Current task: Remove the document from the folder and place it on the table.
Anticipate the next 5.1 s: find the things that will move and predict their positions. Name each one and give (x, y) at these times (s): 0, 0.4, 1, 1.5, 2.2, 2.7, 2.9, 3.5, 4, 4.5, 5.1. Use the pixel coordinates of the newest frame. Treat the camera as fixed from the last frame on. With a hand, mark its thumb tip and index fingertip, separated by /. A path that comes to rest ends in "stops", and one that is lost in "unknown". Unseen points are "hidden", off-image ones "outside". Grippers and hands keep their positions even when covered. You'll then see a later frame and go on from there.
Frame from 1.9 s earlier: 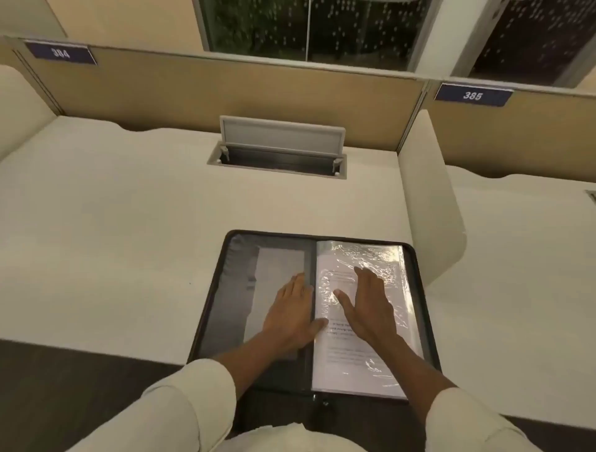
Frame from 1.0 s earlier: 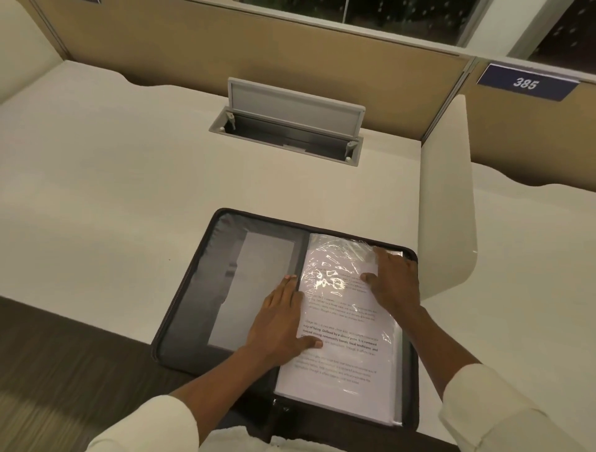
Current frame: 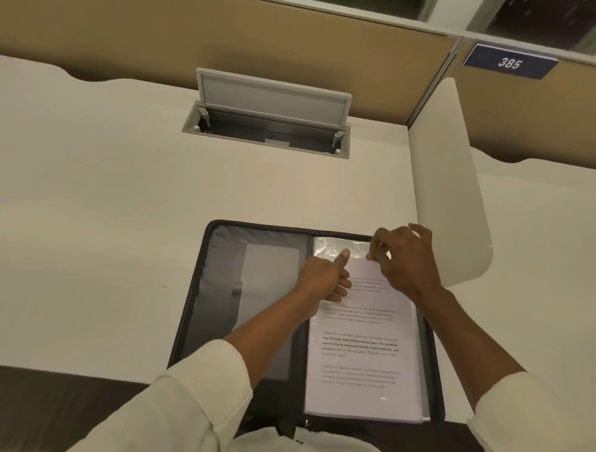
printed paper sheet: (363, 336) (363, 336) (363, 336) (365, 326) (365, 239) (369, 183) (374, 169) (340, 184) (228, 235) (134, 269) (127, 274)
left hand: (348, 251)/(346, 278) (353, 262)/(356, 269) (346, 251)/(354, 262) (365, 314)/(324, 274) (372, 328)/(324, 275) (366, 319)/(325, 271) (343, 279)/(322, 266) (296, 187)/(288, 184) (188, 231)/(189, 230) (103, 254)/(96, 260) (101, 268)/(69, 253)
right hand: (374, 254)/(376, 252) (363, 257)/(372, 261) (363, 269)/(370, 257) (370, 261)/(375, 250) (358, 186)/(368, 178) (371, 125)/(375, 118) (373, 108)/(378, 101) (350, 112)/(350, 103) (273, 217)/(278, 211) (181, 262)/(187, 256) (175, 260)/(185, 246)

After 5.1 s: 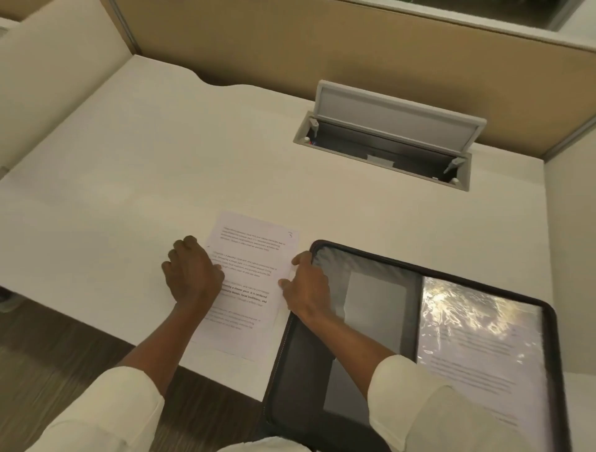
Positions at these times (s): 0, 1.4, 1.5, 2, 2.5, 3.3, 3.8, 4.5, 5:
clear plastic sleeve: (482, 373) (482, 373) (482, 373) (486, 395) (490, 394) (486, 388) (489, 389) (463, 375) (363, 349)
left hand: (216, 269)/(194, 251) (454, 361)/(429, 322) (455, 361)/(429, 322) (453, 326)/(434, 325) (494, 284)/(474, 321) (469, 299)/(470, 310) (451, 308)/(442, 324) (463, 313)/(449, 317) (336, 293)/(326, 302)
right hand: (284, 276)/(294, 264) (471, 312)/(478, 290) (479, 308)/(484, 291) (509, 304)/(495, 299) (505, 329)/(501, 311) (489, 316)/(488, 309) (510, 327)/(493, 324) (455, 252)/(434, 253) (470, 301)/(469, 288)

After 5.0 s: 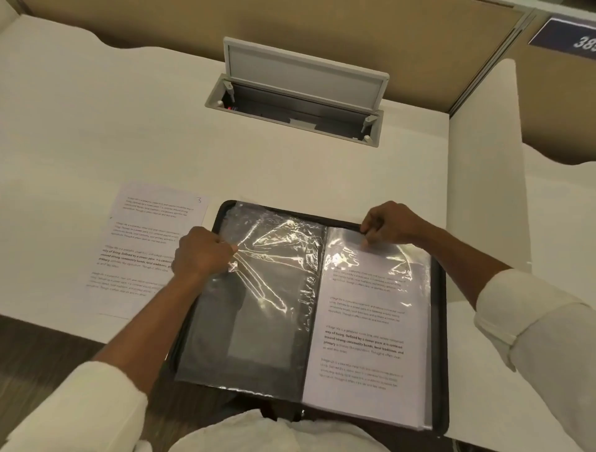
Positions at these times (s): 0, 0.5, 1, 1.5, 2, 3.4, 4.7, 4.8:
printed paper sheet: (368, 334) (368, 334) (368, 334) (368, 334) (368, 334) (374, 314) (385, 154) (382, 149)
left hand: (235, 250)/(224, 259) (245, 252)/(224, 258) (233, 249)/(215, 235) (351, 251)/(338, 240) (357, 244)/(357, 241) (359, 302)/(328, 241) (357, 302)/(331, 244) (351, 287)/(326, 234)
right hand: (365, 246)/(365, 235) (375, 259)/(380, 239) (398, 242)/(389, 237) (375, 232)/(374, 232) (372, 214)/(382, 233) (397, 241)/(401, 235) (421, 105)/(426, 100) (420, 95)/(428, 90)

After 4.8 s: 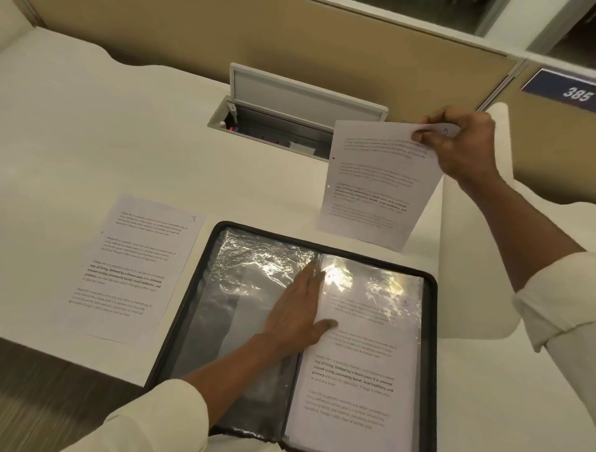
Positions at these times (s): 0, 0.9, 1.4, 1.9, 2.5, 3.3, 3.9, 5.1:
printed paper sheet: (377, 184) (200, 223) (133, 270) (133, 271) (128, 271) stops
clear plastic sleeve: (358, 354) (358, 354) (358, 354) (358, 354) (358, 354) (363, 360) (333, 362) (247, 330)
left hand: (341, 319)/(319, 263) (153, 223)/(154, 229) (94, 253)/(81, 258) (95, 262)/(60, 253) (290, 324)/(287, 312) (329, 357)/(322, 334) (369, 334)/(329, 323) (235, 292)/(228, 266)
right hand: (416, 135)/(424, 130) (242, 218)/(251, 214) (158, 279)/(180, 265) (166, 279)/(187, 257) (310, 322)/(339, 304) (345, 373)/(378, 357) (321, 358)/(327, 353) (366, 302)/(380, 282)

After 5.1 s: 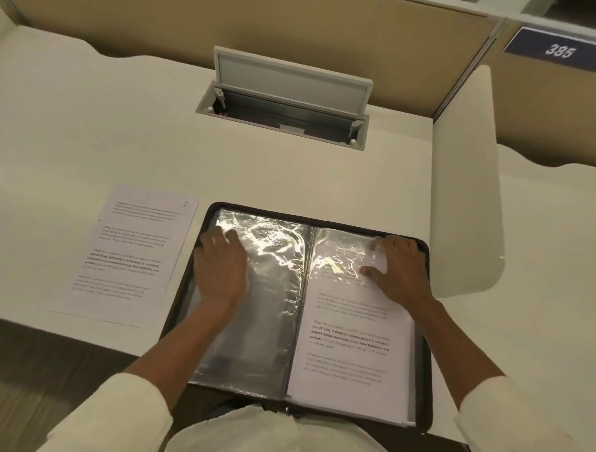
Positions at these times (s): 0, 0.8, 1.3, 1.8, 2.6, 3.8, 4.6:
printed paper sheet: (356, 333) (356, 333) (356, 333) (356, 333) (359, 304) (357, 141) (210, 199)
left hand: (232, 267)/(223, 243) (343, 277)/(329, 282) (353, 245)/(350, 255) (348, 240)/(350, 250) (354, 320)/(318, 268) (351, 316)/(322, 267) (176, 216)/(181, 229)
right hand: (359, 269)/(373, 250) (384, 244)/(380, 242) (364, 245)/(368, 247) (370, 256)/(372, 246) (376, 234)/(381, 233) (393, 68)/(397, 71) (260, 134)/(275, 127)

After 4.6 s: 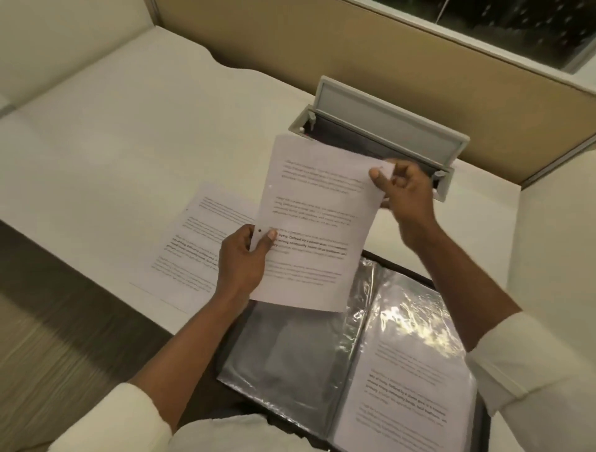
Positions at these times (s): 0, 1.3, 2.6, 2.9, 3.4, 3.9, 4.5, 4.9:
printed paper sheet: (315, 224) (214, 248) (208, 246) stops
clear plastic sleeve: (408, 368) (408, 368) (416, 383) (395, 371) (332, 330) (321, 329) (338, 339) (338, 339)
left hand: (275, 229)/(272, 242) (182, 235)/(159, 228) (347, 344)/(332, 326) (397, 326)/(356, 332) (309, 299)/(299, 307) (295, 305)/(266, 288) (304, 299)/(290, 282) (444, 276)/(421, 313)
right hand: (371, 172)/(382, 168) (238, 256)/(261, 245) (388, 427)/(417, 419) (359, 410)/(351, 387) (339, 392)/(373, 342) (430, 332)/(460, 315) (434, 322)/(443, 321) (437, 323)/(455, 315)

